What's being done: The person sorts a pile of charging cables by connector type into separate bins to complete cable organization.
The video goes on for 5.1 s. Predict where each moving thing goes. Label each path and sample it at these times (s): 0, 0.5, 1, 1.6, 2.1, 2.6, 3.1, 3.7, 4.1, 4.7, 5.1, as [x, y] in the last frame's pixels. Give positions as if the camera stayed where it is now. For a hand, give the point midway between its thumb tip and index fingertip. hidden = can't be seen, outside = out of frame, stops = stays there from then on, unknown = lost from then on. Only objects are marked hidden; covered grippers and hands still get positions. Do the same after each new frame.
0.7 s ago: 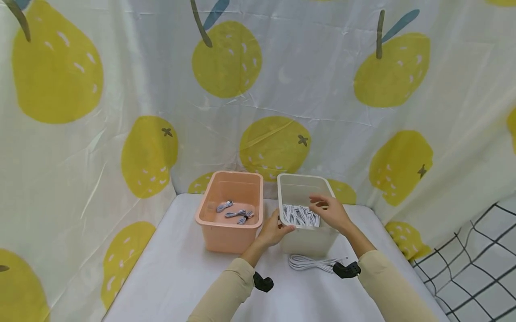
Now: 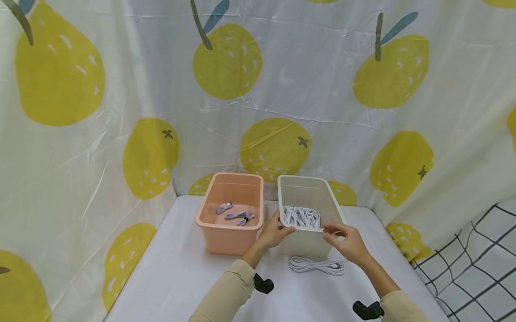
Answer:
coiled white charging cable: [316, 266] [316, 266] [316, 266] [315, 265] [315, 264] [314, 264] [317, 262] [319, 254] [322, 232] [319, 205] [316, 199]
right hand: [329, 233] [330, 243] [327, 255] [326, 264] [324, 268] [324, 268] [329, 266] [333, 258] [338, 236] [334, 211] [329, 206]

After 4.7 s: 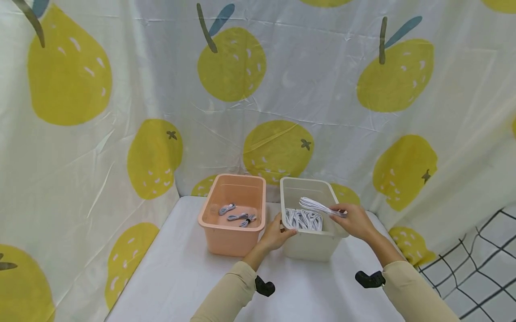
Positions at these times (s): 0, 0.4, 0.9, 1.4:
coiled white charging cable: [322, 207] [318, 201] [314, 193] [304, 219]
right hand: [336, 214] [331, 208] [325, 199] [321, 196]

